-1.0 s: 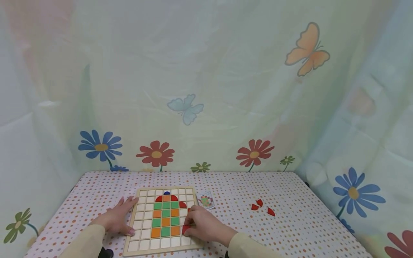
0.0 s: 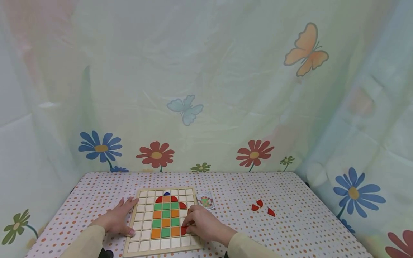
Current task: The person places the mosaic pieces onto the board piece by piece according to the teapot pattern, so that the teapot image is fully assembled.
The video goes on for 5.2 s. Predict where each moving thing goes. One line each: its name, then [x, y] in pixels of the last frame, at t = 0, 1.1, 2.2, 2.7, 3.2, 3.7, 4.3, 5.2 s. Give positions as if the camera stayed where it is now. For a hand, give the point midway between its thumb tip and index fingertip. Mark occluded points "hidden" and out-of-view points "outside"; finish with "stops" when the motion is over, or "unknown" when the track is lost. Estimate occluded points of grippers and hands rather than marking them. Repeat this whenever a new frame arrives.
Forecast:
red quarter-circle mosaic piece: [255, 208] [255, 208] [255, 208] [253, 209] [247, 212] [247, 213] [244, 214] [212, 205]
right hand: [193, 230] [206, 219] [267, 202] [261, 211] [258, 215] [256, 213] [254, 215] [222, 208]

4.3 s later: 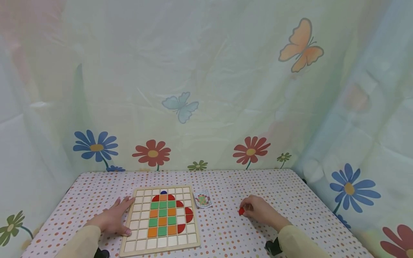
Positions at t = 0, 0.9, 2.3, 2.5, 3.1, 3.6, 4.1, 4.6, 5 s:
red quarter-circle mosaic piece: [241, 211] [209, 204] [137, 214] stops
right hand: [251, 212] [219, 206] [149, 215] [148, 216] [148, 214] [149, 211] [157, 203] [204, 188] [239, 188]

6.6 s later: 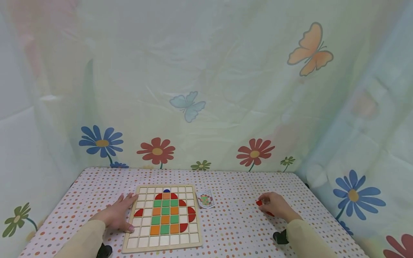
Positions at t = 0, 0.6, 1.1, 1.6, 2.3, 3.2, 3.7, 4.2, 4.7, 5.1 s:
red quarter-circle mosaic piece: [259, 203] [258, 204] [258, 203] [256, 202] [222, 198] [169, 202] [154, 208] [148, 209] stops
right hand: [268, 204] [267, 204] [267, 204] [265, 203] [230, 200] [178, 204] [162, 210] [157, 212] stops

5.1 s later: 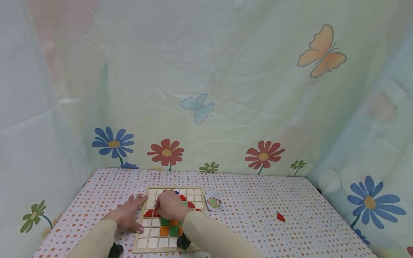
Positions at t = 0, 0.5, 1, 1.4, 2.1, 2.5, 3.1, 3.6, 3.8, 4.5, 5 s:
right hand: [166, 212] [168, 210] [172, 207] [197, 201] [279, 204] [287, 216] [290, 213] [292, 217] stops

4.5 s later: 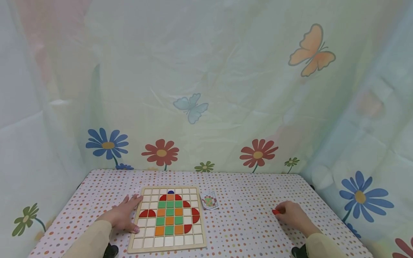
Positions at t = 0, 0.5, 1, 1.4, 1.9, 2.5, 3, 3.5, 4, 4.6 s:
red quarter-circle mosaic piece: [276, 211] [275, 213] [266, 212] [242, 209] [212, 206] [178, 211] [158, 215] [151, 219] [150, 220] hidden
right hand: [286, 214] [286, 214] [275, 213] [252, 211] [222, 210] [189, 215] [170, 218] [163, 223] [162, 225] unknown

